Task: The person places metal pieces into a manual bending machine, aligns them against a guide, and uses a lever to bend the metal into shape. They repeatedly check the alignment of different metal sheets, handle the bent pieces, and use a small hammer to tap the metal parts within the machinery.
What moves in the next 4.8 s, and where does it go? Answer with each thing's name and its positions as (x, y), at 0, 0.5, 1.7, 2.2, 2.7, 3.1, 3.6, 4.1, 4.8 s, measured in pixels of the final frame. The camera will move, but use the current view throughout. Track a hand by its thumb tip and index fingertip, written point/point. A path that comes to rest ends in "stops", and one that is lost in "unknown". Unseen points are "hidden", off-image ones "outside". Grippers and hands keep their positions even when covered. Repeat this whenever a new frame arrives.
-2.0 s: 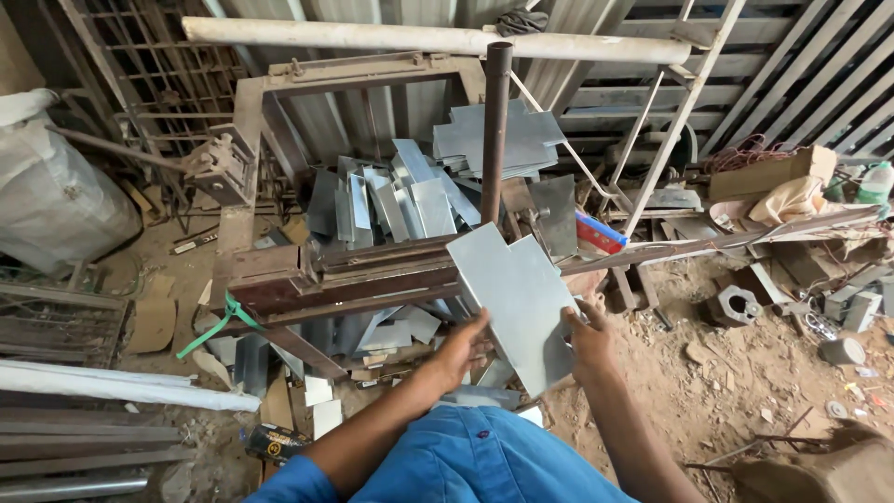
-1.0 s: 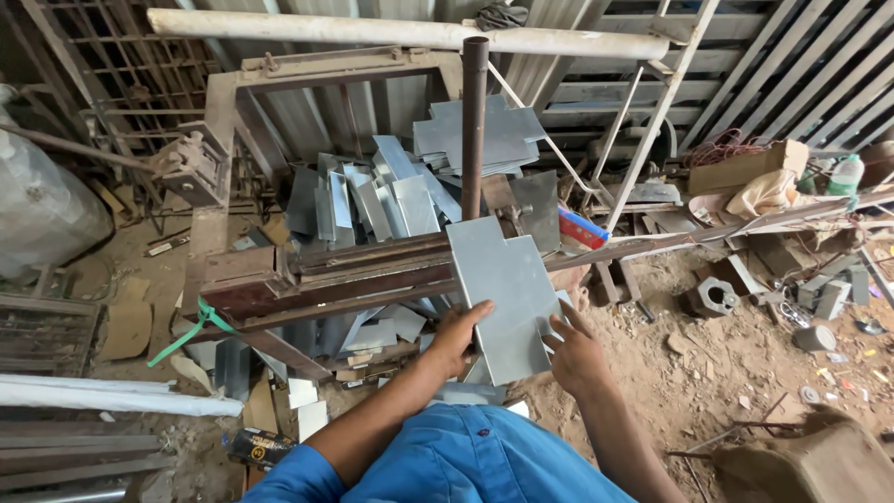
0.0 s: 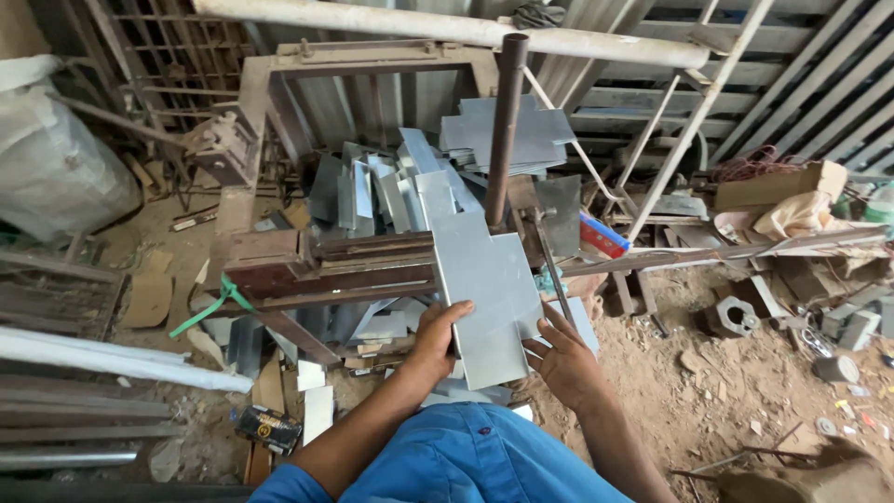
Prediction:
notched galvanized metal sheet: (485, 293) (323, 308) (226, 297) (228, 296) (237, 285) (243, 281) (244, 280) (244, 280) (252, 286)
small metal hammer: (550, 265) (550, 265) (545, 255) (547, 284) (348, 263) (273, 235) (274, 222) (265, 219) (344, 240)
left hand: (469, 305)/(469, 301) (306, 332)/(312, 311) (196, 285)/(221, 297) (201, 283)/(218, 298) (211, 274)/(225, 291) (216, 273)/(237, 291) (218, 273)/(236, 290) (218, 273)/(239, 290) (219, 284)/(245, 292)
right hand: (544, 323)/(537, 302) (564, 307)/(586, 275) (547, 293)/(567, 270) (550, 331)/(561, 314) (391, 292)/(379, 257) (323, 258)/(300, 230) (325, 253)/(304, 227) (329, 258)/(296, 230) (386, 277)/(378, 244)

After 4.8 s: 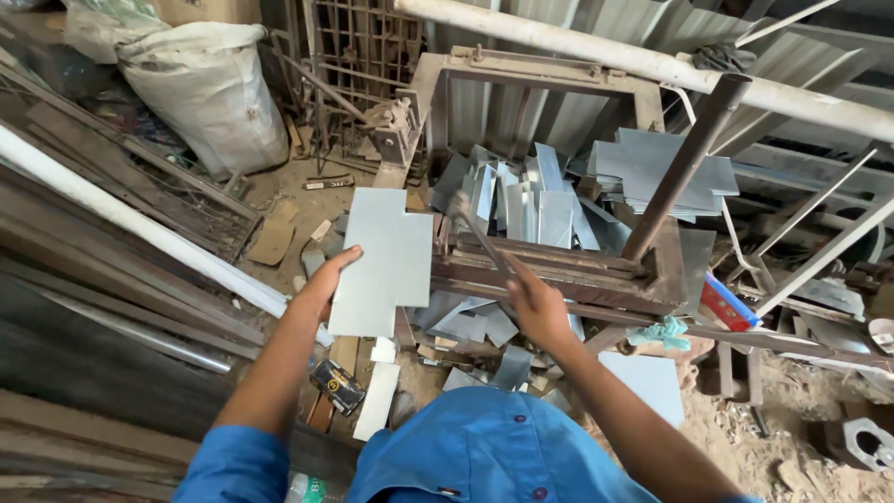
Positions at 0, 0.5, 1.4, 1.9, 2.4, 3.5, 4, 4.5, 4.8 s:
notched galvanized metal sheet: (381, 260) (427, 262) (482, 278) (498, 266) (522, 283) (524, 303) stops
small metal hammer: (485, 243) (676, 350) (664, 296) (675, 316) stops
left hand: (358, 250)/(372, 263) (393, 275)/(402, 259) (463, 294)/(460, 281) (480, 292)/(486, 271) (463, 302)/(483, 303) (465, 291)/(467, 294) (466, 291)/(466, 295) stops
right hand: (510, 288)/(510, 254) (661, 400)/(678, 381) (661, 342)/(664, 309) (611, 359)/(622, 328) (599, 348)/(586, 332) (602, 305)/(591, 307) (602, 301)/(589, 305) stops

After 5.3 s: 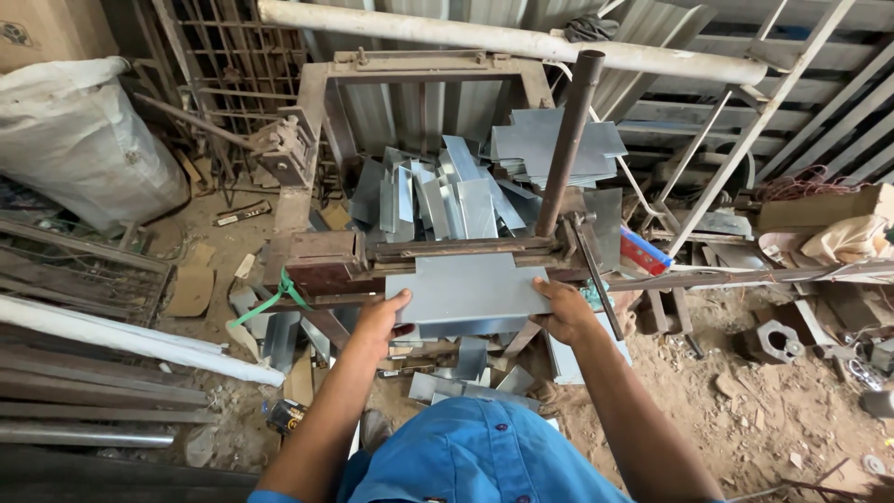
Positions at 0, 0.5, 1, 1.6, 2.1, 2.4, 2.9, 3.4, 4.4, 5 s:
notched galvanized metal sheet: (467, 292) (478, 299) (497, 298) (446, 277) (469, 306) (466, 305) (472, 294) (473, 289) (468, 282) (468, 281)
left hand: (408, 292)/(410, 295) (412, 338)/(379, 298) (508, 360)/(500, 256) (469, 333)/(415, 240) (371, 327)/(409, 303) (402, 308)/(408, 309) (408, 298)/(412, 298) (413, 296)/(416, 299) (410, 282)/(410, 284) (413, 278)/(412, 280)
right hand: (538, 278)/(529, 284) (552, 299)/(536, 295) (515, 309)/(521, 311) (600, 288)/(603, 266) (549, 317)/(528, 324) (538, 303)/(519, 310) (547, 295)/(535, 294) (550, 282)/(541, 281) (531, 288)/(526, 288) (528, 273)/(522, 277)

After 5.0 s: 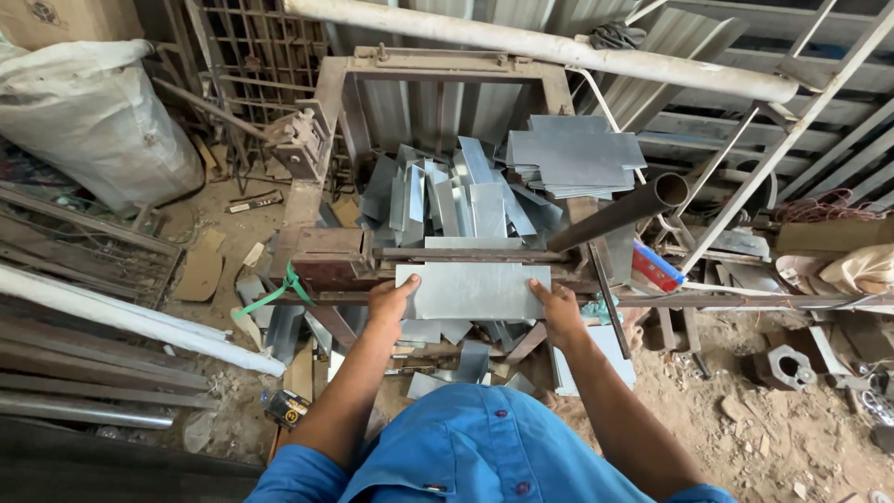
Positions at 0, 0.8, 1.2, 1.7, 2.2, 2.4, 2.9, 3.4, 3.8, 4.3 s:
left hand: (417, 278)/(415, 281) (418, 277)/(415, 279) (417, 276)/(415, 280) (418, 277)/(416, 280) (417, 276)/(415, 280) (418, 275)/(414, 281) (417, 274)/(412, 281) (414, 275)/(410, 280) (414, 272)/(410, 277) (391, 307)/(392, 320)
right hand: (533, 281)/(527, 285) (533, 278)/(528, 284) (532, 278)/(527, 283) (534, 278)/(528, 281) (531, 277)/(527, 281) (531, 278)/(526, 282) (554, 287)/(580, 267) (660, 145)/(634, 153) (652, 155)/(630, 173) (656, 161)/(635, 172)

